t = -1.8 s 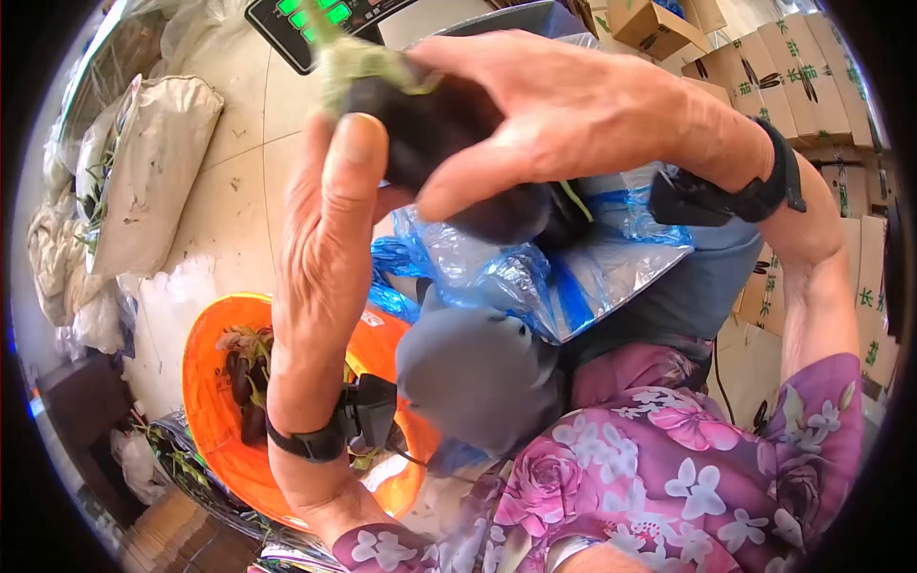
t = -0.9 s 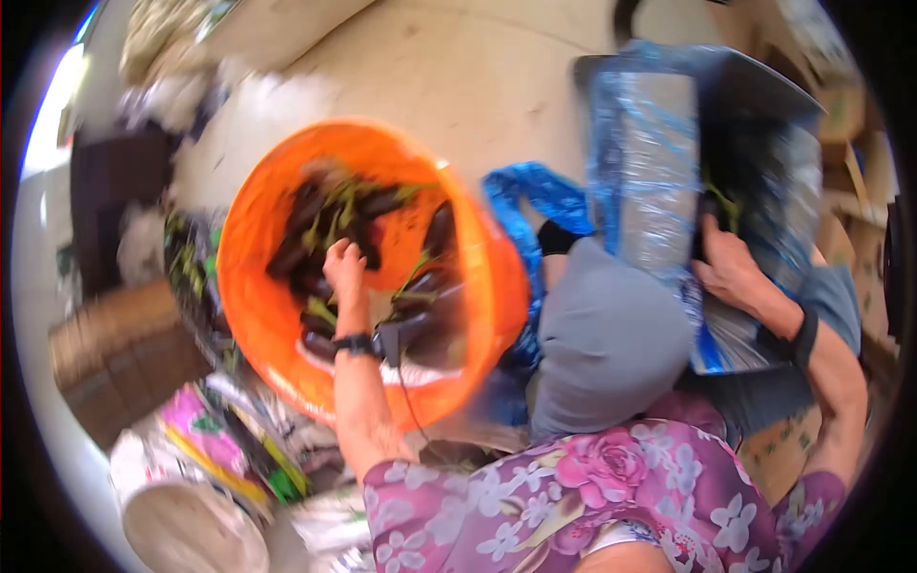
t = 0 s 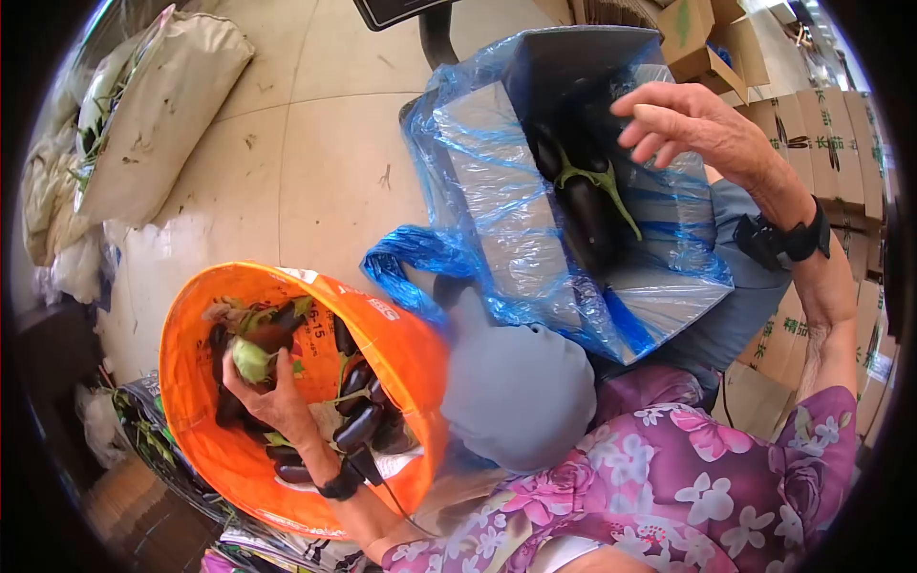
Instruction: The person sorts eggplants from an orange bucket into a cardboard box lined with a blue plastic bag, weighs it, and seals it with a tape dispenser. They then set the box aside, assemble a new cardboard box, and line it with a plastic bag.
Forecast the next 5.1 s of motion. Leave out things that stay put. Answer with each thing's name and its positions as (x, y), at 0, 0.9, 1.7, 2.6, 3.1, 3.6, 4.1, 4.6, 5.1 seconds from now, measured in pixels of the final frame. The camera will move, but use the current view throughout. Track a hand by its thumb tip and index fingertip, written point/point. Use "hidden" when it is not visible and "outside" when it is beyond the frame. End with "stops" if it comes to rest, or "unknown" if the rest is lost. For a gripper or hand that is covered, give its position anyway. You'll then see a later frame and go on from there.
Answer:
dark purple eggplant: (264, 341) (561, 140) hidden (582, 154) (582, 154) hidden hidden hidden hidden
dark purple eggplant: (280, 323) (280, 323) (280, 323) (263, 334) (648, 228) (611, 232) hidden hidden hidden
dark purple eggplant: hidden hidden hidden hidden hidden hidden (393, 366) (314, 350) (342, 345)
left hand: (278, 351)/(234, 347) (440, 245)/(429, 218) (337, 324)/(334, 307) (196, 374)/(197, 350) (479, 188)/(471, 160) (280, 351)/(282, 339) (382, 401)/(358, 377) (344, 377)/(319, 361) (429, 373)/(430, 349)
right hand: (636, 114)/(625, 115) (544, 166)/(574, 129) (548, 158)/(562, 117) (643, 142)/(621, 126) (636, 228)/(617, 154) (591, 207)/(602, 155) (606, 198)/(600, 161) (623, 206)/(610, 175) (618, 220)/(603, 188)

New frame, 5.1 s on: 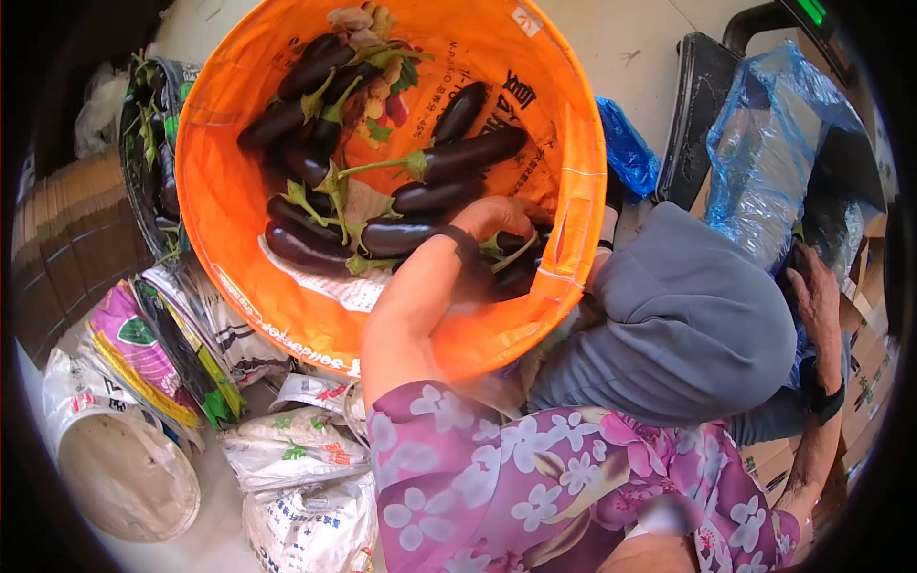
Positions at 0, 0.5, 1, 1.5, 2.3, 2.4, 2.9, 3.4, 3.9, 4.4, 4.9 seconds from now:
dark purple eggplant: (513, 241) (473, 189) (374, 31) (863, 270) hidden hidden (725, 411) hidden hidden hidden hidden
left hand: (538, 244)/(547, 223) (489, 213)/(477, 174) (332, 5)/outside (854, 328)/(875, 216) (866, 329)/(871, 250) (868, 325)/(866, 262) (854, 225)/(845, 187) (856, 167)/(844, 132) (478, 38)/(473, 30) (414, 199)/(407, 177) (438, 216)/(421, 168)
right hand: (797, 272)/(804, 244) (801, 278)/(805, 251) (834, 246)/(831, 222) (849, 330)/(858, 242) unknown

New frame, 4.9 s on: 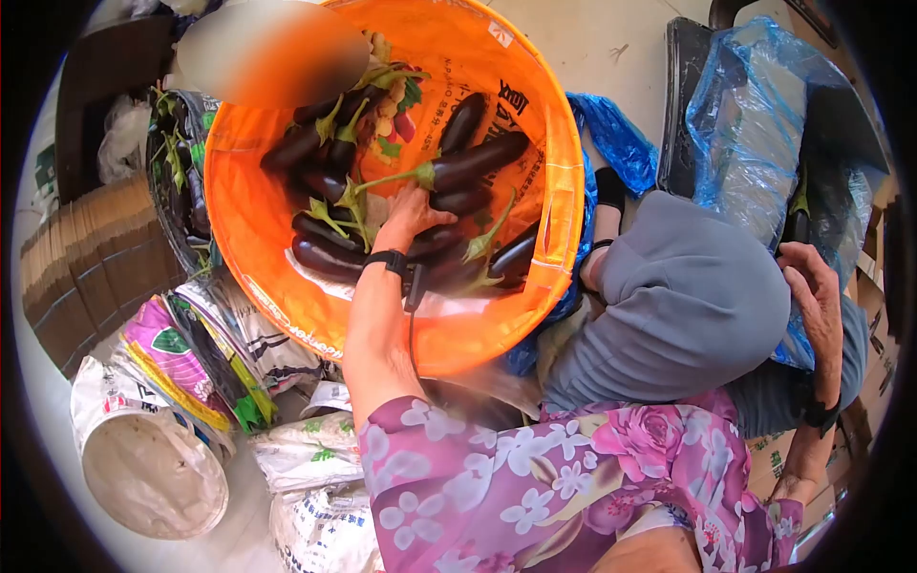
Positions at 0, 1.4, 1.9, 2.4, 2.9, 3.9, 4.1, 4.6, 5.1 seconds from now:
dark purple eggplant: hidden hidden (465, 188) (451, 146) (470, 99) stops
dark purple eggplant: hidden (423, 253) (423, 253) (423, 253) (461, 261) hidden hidden hidden hidden
dark purple eggplant: hidden hidden hidden hidden hidden hidden (369, 261) (855, 227) (816, 177)
left hand: (449, 222)/(432, 178) (514, 280)/(516, 266) (464, 198)/(456, 165) (423, 146)/(425, 114) (437, 234)/(412, 226) (459, 265)/(455, 239) (406, 283)/(390, 260) (851, 256)/(886, 233) (775, 202)/(801, 176)
right hand: (789, 275)/(782, 255) (789, 271)/(785, 254) (787, 273)/(782, 258) (787, 274)/(782, 257) (781, 271)/(777, 256) (816, 278)/(814, 263) (829, 272)/(825, 257) (858, 287)/(834, 280) (839, 176)/(812, 163)

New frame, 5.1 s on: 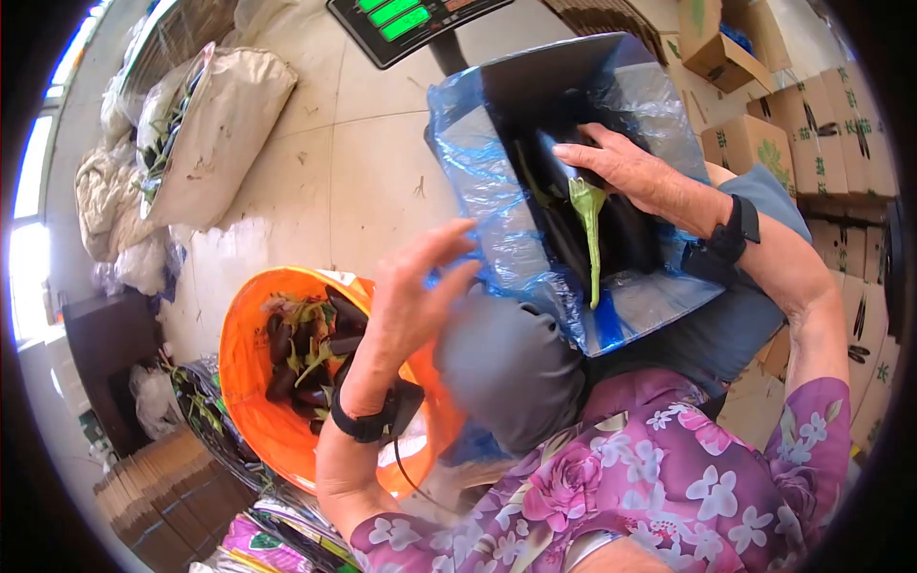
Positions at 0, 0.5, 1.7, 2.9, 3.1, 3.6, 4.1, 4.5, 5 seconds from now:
dark purple eggplant: (567, 158) hidden hidden hidden hidden (535, 168) (535, 168) hidden hidden
dark purple eggplant: hidden hidden hidden (307, 307) (442, 229) (624, 169) (590, 163) hidden hidden
left hand: (475, 276)/(483, 229) (367, 372)/(364, 357) (303, 319)/(296, 320) (319, 438)/(321, 432) (418, 438)/(461, 392) (362, 352)/(367, 332) (388, 335)/(388, 320) (361, 385)/(362, 373) (339, 406)/(340, 408)
right hand: (559, 147)/(566, 143) (540, 176)/(541, 131) (559, 198)/(556, 148) (442, 305)/(425, 238) (466, 198)/(423, 212) (599, 147)/(610, 134) (565, 146)/(599, 108) (594, 141)/(608, 104) (593, 182)/(600, 139)

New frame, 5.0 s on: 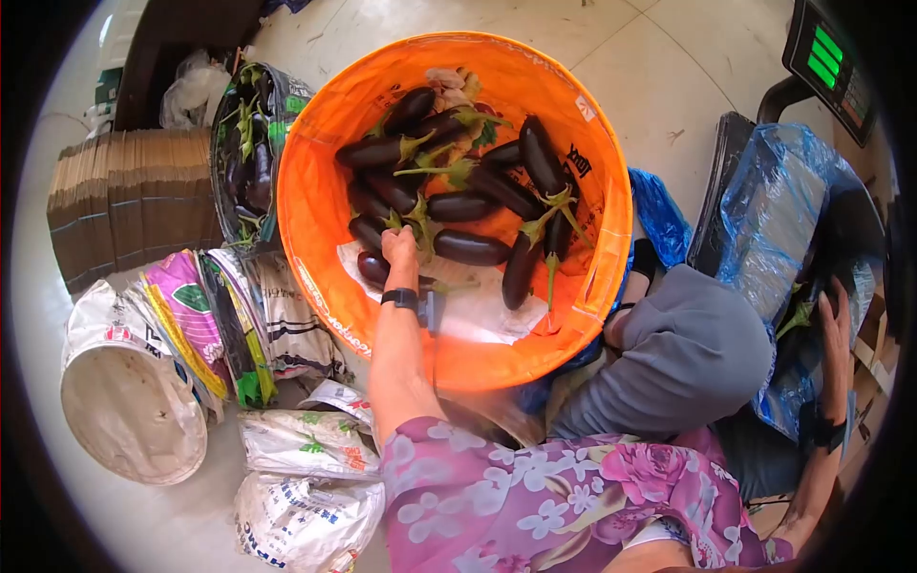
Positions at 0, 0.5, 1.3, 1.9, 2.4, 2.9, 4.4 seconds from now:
dark purple eggplant: (370, 201) (382, 208) (501, 254) (501, 254) (501, 254) (501, 254) hidden
dark purple eggplant: hidden hidden hidden (400, 187) (510, 281) stops
dark purple eggplant: (370, 152) (370, 152) (370, 152) (370, 152) (369, 176) (425, 180) (376, 178)
left hand: (407, 225)/(403, 228) (404, 217)/(411, 221) (451, 210)/(448, 204) (419, 220)/(407, 193) (413, 177)/(402, 148) (440, 194)/(444, 159) (376, 172)/(378, 165)
right hand: (825, 299)/(835, 278) (833, 292)/(839, 269) (814, 299)/(816, 279) (809, 295)/(809, 282) (807, 292)/(805, 284) (816, 278)/(813, 274) (824, 308)/(820, 301)

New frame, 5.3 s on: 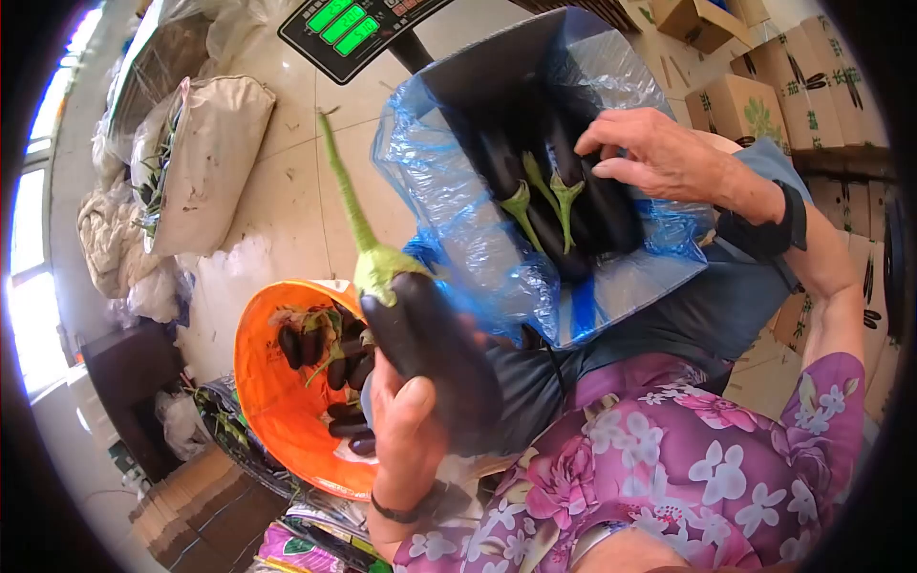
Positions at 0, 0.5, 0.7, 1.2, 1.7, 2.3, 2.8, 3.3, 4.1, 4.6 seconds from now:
dark purple eggplant: (427, 351) (541, 243) (563, 217) (575, 209) (580, 200) (581, 209) (581, 209) (581, 209) hidden hidden
blue plastic liner bag: (537, 179) (537, 179) (537, 179) (537, 179) (537, 179) (537, 179) (552, 185) (550, 189) (564, 199) (573, 170)
left hand: (423, 382)/(418, 298) (577, 245)/(505, 200) (595, 221)/(527, 180) (605, 228)/(565, 171) (607, 254)/(595, 212) (484, 317)/(468, 256) (390, 152)/(368, 128) (369, 103)/(377, 102) (481, 318)/(504, 303) (619, 242)/(627, 193)
right hand: (605, 172)/(591, 153) (608, 176)/(592, 172) (616, 180)/(591, 169) (627, 192)/(605, 175) (675, 131)/(653, 82) (662, 89)/(641, 56) (595, 45)/(575, 19) (564, 16)/(559, 21) (692, 186)/(690, 181) (663, 265)/(664, 263)

